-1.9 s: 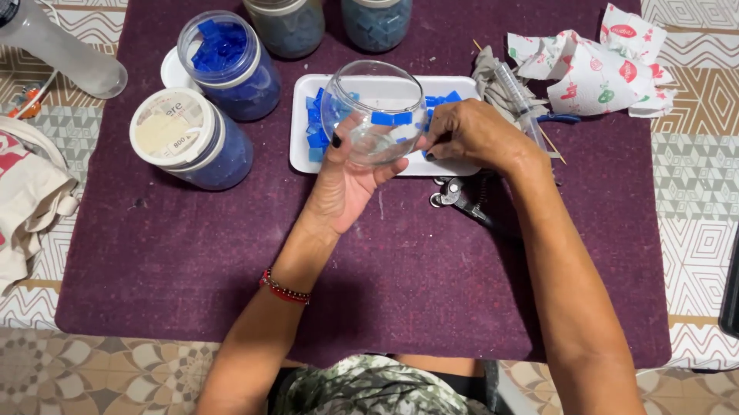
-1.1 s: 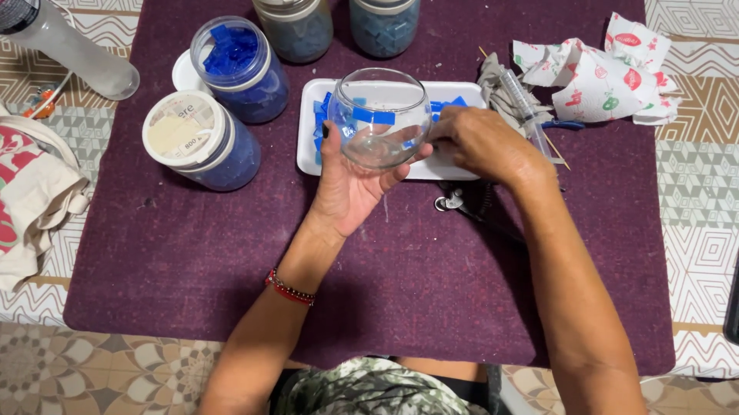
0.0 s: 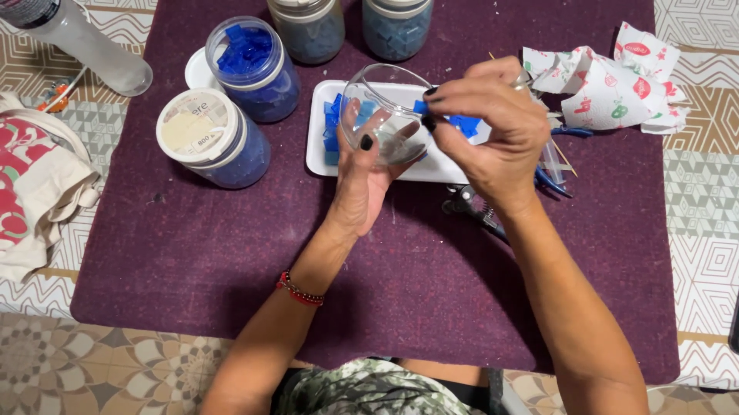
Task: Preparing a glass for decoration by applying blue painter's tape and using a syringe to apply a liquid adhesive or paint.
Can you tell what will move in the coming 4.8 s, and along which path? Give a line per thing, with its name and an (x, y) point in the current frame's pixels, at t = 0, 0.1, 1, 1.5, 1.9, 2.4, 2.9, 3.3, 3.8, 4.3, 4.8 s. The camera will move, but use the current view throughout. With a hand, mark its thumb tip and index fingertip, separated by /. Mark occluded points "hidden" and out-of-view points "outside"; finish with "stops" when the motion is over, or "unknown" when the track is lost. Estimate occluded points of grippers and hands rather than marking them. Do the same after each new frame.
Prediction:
small blue mosaic tile: (420, 106) (418, 110) (407, 118) (409, 118) (409, 118) (408, 118) (408, 117) (395, 117) (398, 116) (411, 121) (410, 120)
left hand: (371, 139)/(356, 98) (376, 142)/(356, 100) (367, 138)/(358, 100) (372, 141)/(361, 101) (368, 140)/(362, 104) (365, 144)/(364, 105) (368, 139)/(365, 101) (359, 138)/(372, 105) (359, 137)/(367, 103) (372, 144)/(354, 99) (371, 143)/(354, 99)
right hand: (435, 109)/(432, 110) (422, 111)/(438, 79) (407, 121)/(435, 65) (402, 121)/(437, 68) (404, 119)/(441, 61) (405, 115)/(460, 49) (401, 118)/(452, 51) (411, 128)/(465, 42) (409, 125)/(459, 46) (405, 127)/(446, 61) (403, 124)/(442, 58)

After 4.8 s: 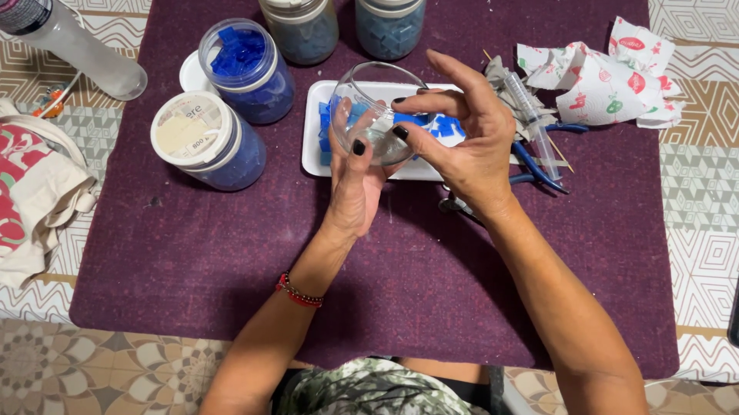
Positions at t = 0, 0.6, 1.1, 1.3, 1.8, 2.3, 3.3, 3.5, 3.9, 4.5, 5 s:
right hand: (396, 123)/(433, 56) (407, 123)/(424, 59) (411, 122)/(428, 59) (411, 122)/(427, 59) (445, 90)/(446, 36) (401, 125)/(402, 105) (401, 132)/(422, 83) (404, 128)/(414, 98) (409, 123)/(406, 115) (420, 133)/(391, 107) (388, 127)/(405, 112)

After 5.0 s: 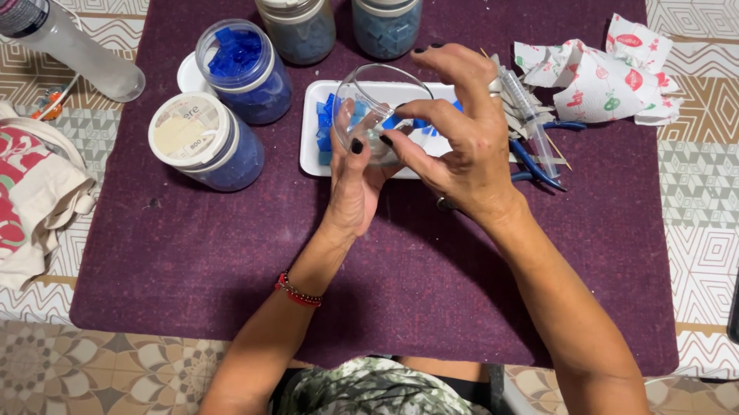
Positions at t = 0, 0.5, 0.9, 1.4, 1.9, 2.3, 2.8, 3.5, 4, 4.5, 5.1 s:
small blue mosaic tile: (390, 121) (392, 119) (393, 116) (392, 118) (393, 117) (392, 122) (395, 122) (396, 121) (383, 119) (374, 121) (356, 113)
left hand: (366, 143)/(352, 99) (366, 144)/(353, 97) (367, 144)/(354, 100) (362, 142)/(355, 100) (357, 140)/(354, 103) (352, 141)/(356, 101) (359, 140)/(351, 98) (359, 142)/(349, 98) (347, 141)/(366, 97) (334, 138)/(371, 101) (324, 128)/(380, 105)
right hand: (384, 126)/(401, 111) (392, 132)/(393, 122) (392, 124)/(395, 118) (393, 120)/(396, 116) (398, 116)/(396, 113) (396, 127)/(400, 98) (394, 121)/(394, 107) (395, 120)/(396, 109) (397, 130)/(390, 108) (399, 133)/(403, 90) (412, 130)/(411, 99)

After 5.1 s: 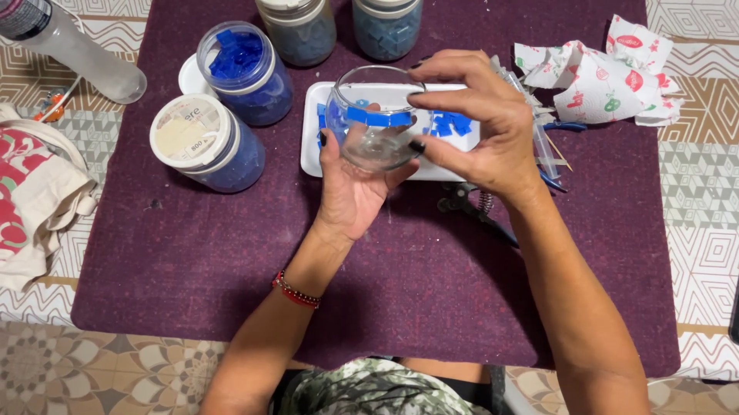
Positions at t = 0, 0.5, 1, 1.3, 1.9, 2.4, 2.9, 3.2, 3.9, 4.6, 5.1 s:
small blue mosaic tile: (357, 114) (367, 117) (366, 116) (357, 116) (365, 116) (405, 118) (411, 105) (411, 104) (407, 86) (406, 86) (413, 90)
small blue mosaic tile: hidden hidden hidden hidden hidden (418, 153) (418, 153) (418, 153) (418, 153) (423, 142) (428, 135)
left hand: (324, 129)/(380, 106) (329, 130)/(381, 106) (329, 131)/(379, 104) (326, 130)/(383, 107) (330, 132)/(377, 105) (377, 157)/(338, 98) (365, 157)/(333, 99) (367, 152)/(343, 105) (389, 146)/(324, 95) (387, 146)/(324, 95) (387, 150)/(332, 93)
right hand: (412, 131)/(412, 100) (415, 119)/(411, 113) (417, 120)/(411, 113) (433, 114)/(417, 101) (417, 115)/(409, 110) (414, 123)/(404, 108) (440, 94)/(432, 72) (445, 106)/(431, 98) (452, 129)/(441, 125) (425, 158)/(430, 151) (439, 138)/(429, 134)

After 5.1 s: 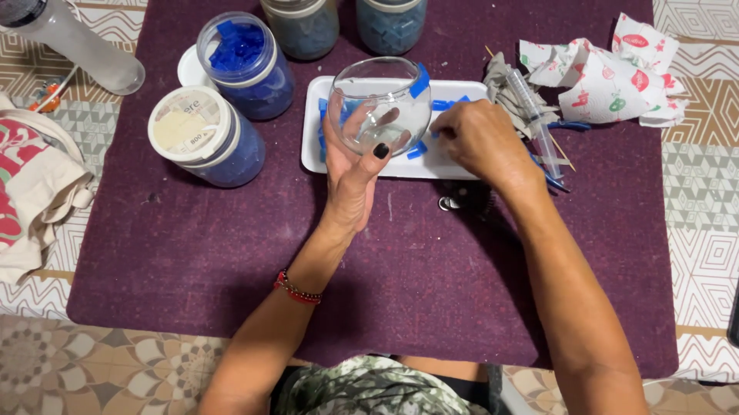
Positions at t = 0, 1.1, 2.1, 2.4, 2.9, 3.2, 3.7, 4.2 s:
round clear glass bowl: (380, 108) (387, 112) (398, 119) (398, 119) (401, 123) (403, 124) (403, 123) (385, 112)
small blue mosaic tile: (418, 88) hidden (435, 118) (435, 121) (436, 123) (443, 123) (433, 111) (424, 99)
small blue mosaic tile: (435, 134) hidden hidden hidden hidden (432, 131) hidden (421, 108)
left hand: (391, 148)/(336, 89) (391, 155)/(346, 91) (392, 169)/(360, 88) (394, 172)/(364, 87) (392, 174)/(369, 88) (392, 174)/(369, 91) (394, 173)/(369, 89) (384, 155)/(346, 88)
right hand: (442, 137)/(432, 132) (432, 94)/(417, 95) (419, 178)/(414, 141) (418, 178)/(411, 135) (423, 178)/(415, 136) (480, 120)/(437, 95) (428, 121)/(419, 116) (466, 78)/(454, 53)

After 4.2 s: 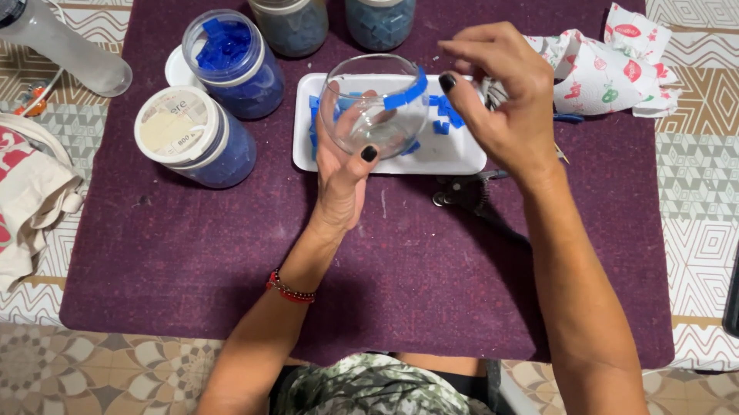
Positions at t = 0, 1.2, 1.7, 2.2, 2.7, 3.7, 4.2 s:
small blue mosaic tile: (394, 101) (409, 102) (410, 103) (411, 104) stops
small blue mosaic tile: hidden hidden (402, 96) (391, 104) (392, 108) stops
left hand: (373, 152)/(333, 84) (389, 150)/(337, 86) (392, 157)/(337, 89) stops
right hand: (453, 71)/(440, 46) (461, 71)/(446, 67) (415, 97)/(410, 86) (401, 100)/(397, 89) (409, 113)/(401, 65) (405, 109)/(389, 102) (399, 115)/(395, 88)

